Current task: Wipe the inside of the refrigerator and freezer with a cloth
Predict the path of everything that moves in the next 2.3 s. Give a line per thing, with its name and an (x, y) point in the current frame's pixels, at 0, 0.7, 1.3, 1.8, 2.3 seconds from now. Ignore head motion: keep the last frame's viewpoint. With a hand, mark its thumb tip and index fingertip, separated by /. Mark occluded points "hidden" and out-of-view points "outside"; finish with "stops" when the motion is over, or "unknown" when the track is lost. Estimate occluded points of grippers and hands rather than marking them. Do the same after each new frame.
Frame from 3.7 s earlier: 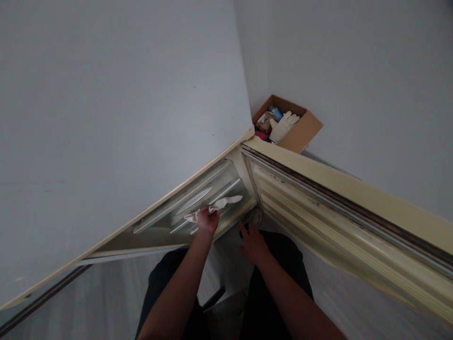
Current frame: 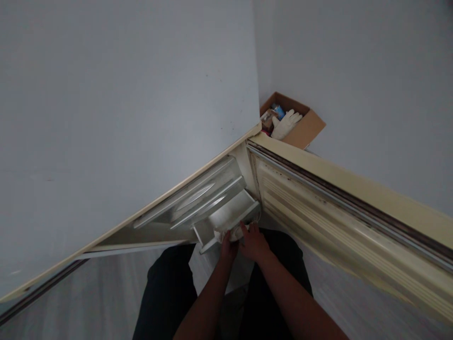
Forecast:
white cloth: (229, 233) (230, 236) (229, 234) (221, 238) (208, 237)
right hand: (241, 245)/(241, 223) (241, 245)/(242, 222) (242, 241)/(242, 241) stops

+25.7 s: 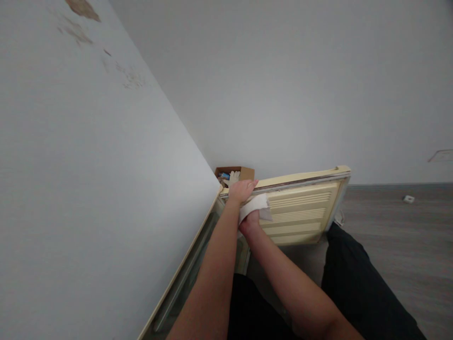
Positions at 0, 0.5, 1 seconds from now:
white cloth: (256, 206) (272, 212) (326, 196)
right hand: (251, 192)/(239, 185) (274, 194)/(261, 188) (326, 185)/(331, 182)

